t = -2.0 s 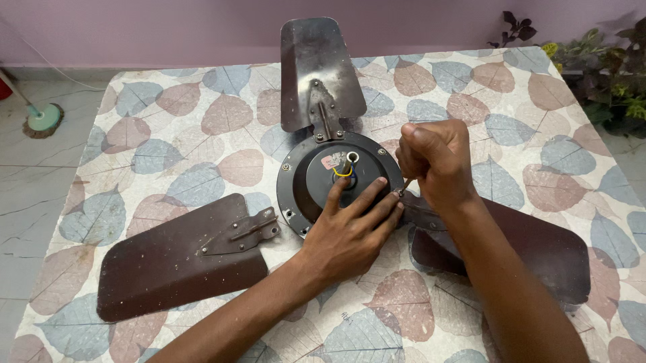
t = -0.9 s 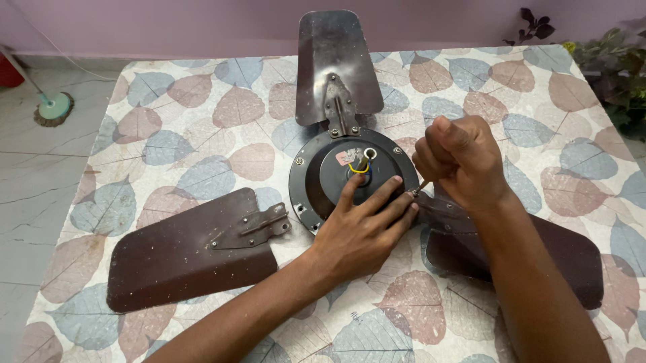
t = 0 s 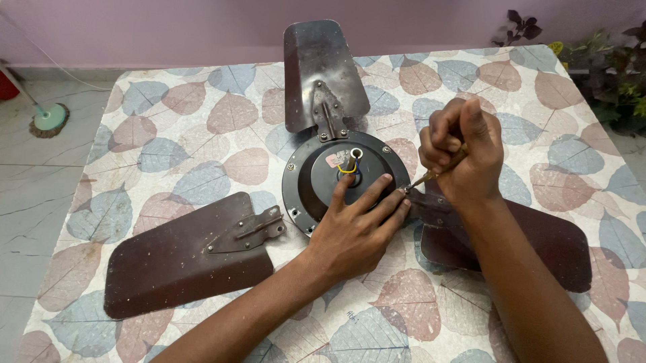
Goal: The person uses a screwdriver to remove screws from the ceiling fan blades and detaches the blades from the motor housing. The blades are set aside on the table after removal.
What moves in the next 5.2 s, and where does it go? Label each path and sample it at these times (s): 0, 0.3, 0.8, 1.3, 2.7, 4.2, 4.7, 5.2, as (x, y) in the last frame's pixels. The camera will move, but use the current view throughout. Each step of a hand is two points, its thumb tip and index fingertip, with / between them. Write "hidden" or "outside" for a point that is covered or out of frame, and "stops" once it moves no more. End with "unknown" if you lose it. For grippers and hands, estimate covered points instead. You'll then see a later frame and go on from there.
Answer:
yellow-handled screwdriver: (440, 167) (434, 162) (439, 168) (436, 167) (454, 187) (447, 202) stops
left hand: (381, 226)/(402, 206) (382, 227)/(404, 204) (386, 228)/(405, 205) (384, 227)/(403, 205) (409, 245)/(400, 200) (397, 234)/(406, 208) (395, 235)/(409, 211) (391, 235)/(409, 208)
right hand: (484, 107)/(449, 143) (455, 110)/(434, 133) (413, 165)/(434, 141) (439, 151)/(439, 132) (424, 208)/(420, 177) (415, 222)/(418, 183) stops

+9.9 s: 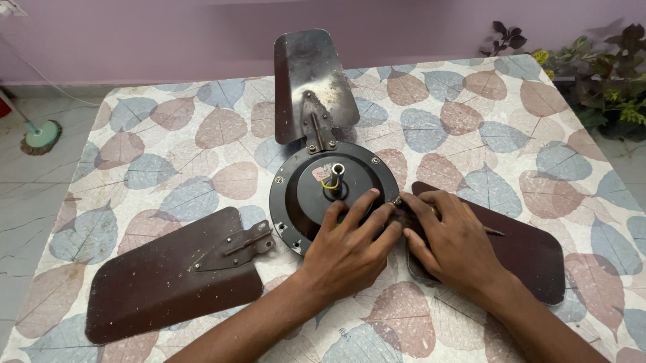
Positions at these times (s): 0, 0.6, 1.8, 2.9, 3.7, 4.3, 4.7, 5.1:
yellow-handled screwdriver: (436, 211) hidden (424, 264) hidden (355, 237) (349, 245) stops
round black fan motor housing: (334, 195) (334, 195) (332, 203) (328, 205) (318, 207) stops
dark brown fan blade: (313, 86) (313, 86) (313, 100) (308, 100) (293, 104) stops
dark brown fan blade: (499, 251) (499, 251) (499, 251) (498, 273) (433, 291) stops
small metal screw: (395, 202) (394, 204) hidden (335, 308) stops
left hand: (381, 246)/(392, 224) (382, 244)/(390, 225) (337, 226)/(354, 212) (336, 262)/(327, 244) (345, 272)/(336, 255) stops
right hand: (406, 233)/(406, 193) (396, 210)/(402, 193) (339, 294)/(343, 284) (403, 264)/(409, 217) (377, 223)/(349, 216) (371, 232)/(341, 226) (378, 229)/(349, 220) (356, 235)/(328, 212)

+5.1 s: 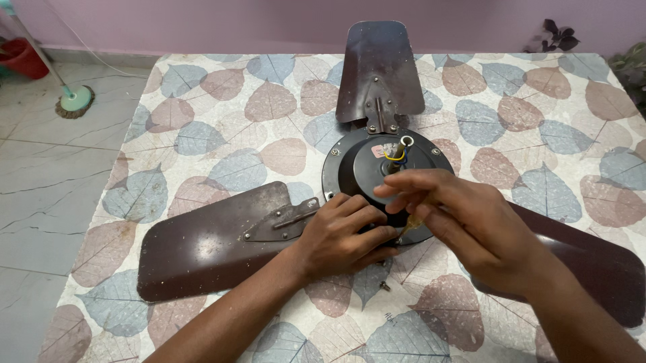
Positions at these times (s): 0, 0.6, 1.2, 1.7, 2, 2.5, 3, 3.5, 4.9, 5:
yellow-handled screwdriver: (417, 217) (418, 217) (417, 217) (420, 218) (429, 221) (436, 225) (421, 211) (418, 210) (445, 211) (451, 212)
right hand: (427, 212)/(399, 187) (419, 214)/(407, 178) (433, 226)/(401, 190) (435, 229)/(408, 189) (418, 241)/(446, 213) (414, 227)/(466, 227) (429, 218)/(410, 188) (437, 215)/(420, 185) (453, 202)/(476, 189) (459, 202)/(477, 187)

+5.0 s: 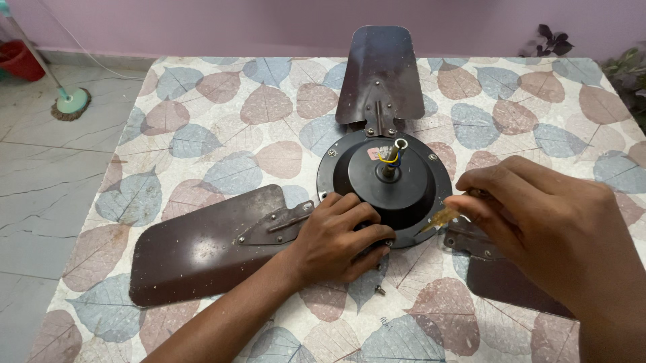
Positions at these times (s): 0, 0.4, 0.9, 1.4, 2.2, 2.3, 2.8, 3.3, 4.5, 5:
yellow-handled screwdriver: (445, 215) (441, 218) (438, 221) (438, 221) (438, 221) (439, 220) (440, 219) (447, 212) (494, 177) (462, 191)
dark brown fan blade: (382, 77) (382, 77) (382, 77) (382, 77) (382, 77) (382, 77) (382, 77) (382, 77) (318, 91) (217, 207)
small metal screw: (390, 242) (388, 243) (375, 219) (375, 226) (379, 231) (380, 230) hidden hidden (346, 262) (346, 262)
left hand: (386, 250)/(387, 234) (385, 247)/(379, 235) (367, 227)/(371, 213) (370, 229)/(371, 223) (373, 236)/(375, 229) (371, 236)/(376, 227) (345, 267)/(334, 256) (350, 266)/(340, 252) (359, 221)/(338, 178) (332, 209)/(315, 163)
right hand: (453, 205)/(471, 190) (450, 211)/(465, 196) (447, 213)/(460, 198) (449, 214)/(461, 197) (450, 214)/(458, 197) (453, 215)/(455, 194) (452, 219)/(446, 189) (466, 210)/(460, 182) (521, 157)/(509, 140) (474, 197)/(469, 158)

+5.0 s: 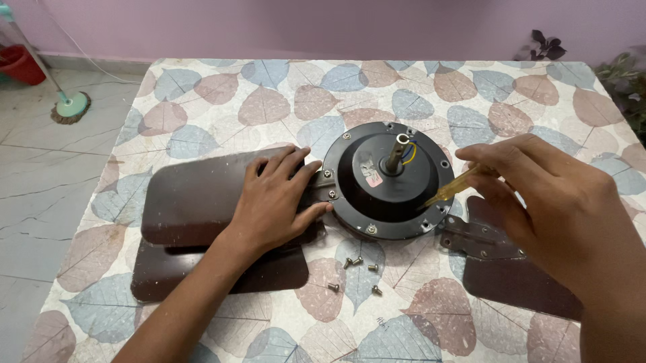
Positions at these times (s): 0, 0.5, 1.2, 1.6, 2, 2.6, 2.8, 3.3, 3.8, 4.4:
yellow-handled screwdriver: (457, 186) (366, 166) (327, 146) (328, 147) (337, 152) (332, 154) (327, 161) (327, 162) (326, 163) (309, 149)
round black fan motor housing: (389, 179) (377, 175) (358, 172) stops
dark brown fan blade: (217, 199) (217, 213) (216, 205) stops
left hand: (330, 206)/(314, 161) (328, 206)/(314, 165) (325, 205)/(326, 180) (315, 198)/(325, 187) (316, 198)/(324, 188) stops
right hand: (469, 192)/(463, 153) (370, 161)/(379, 142) (316, 149)/(314, 125) (318, 136)/(318, 112) (328, 138)/(333, 111) (315, 161)/(317, 131) (313, 167)/(313, 137) (309, 168)/(312, 140) (311, 169)/(309, 142) (299, 150)/(302, 162)

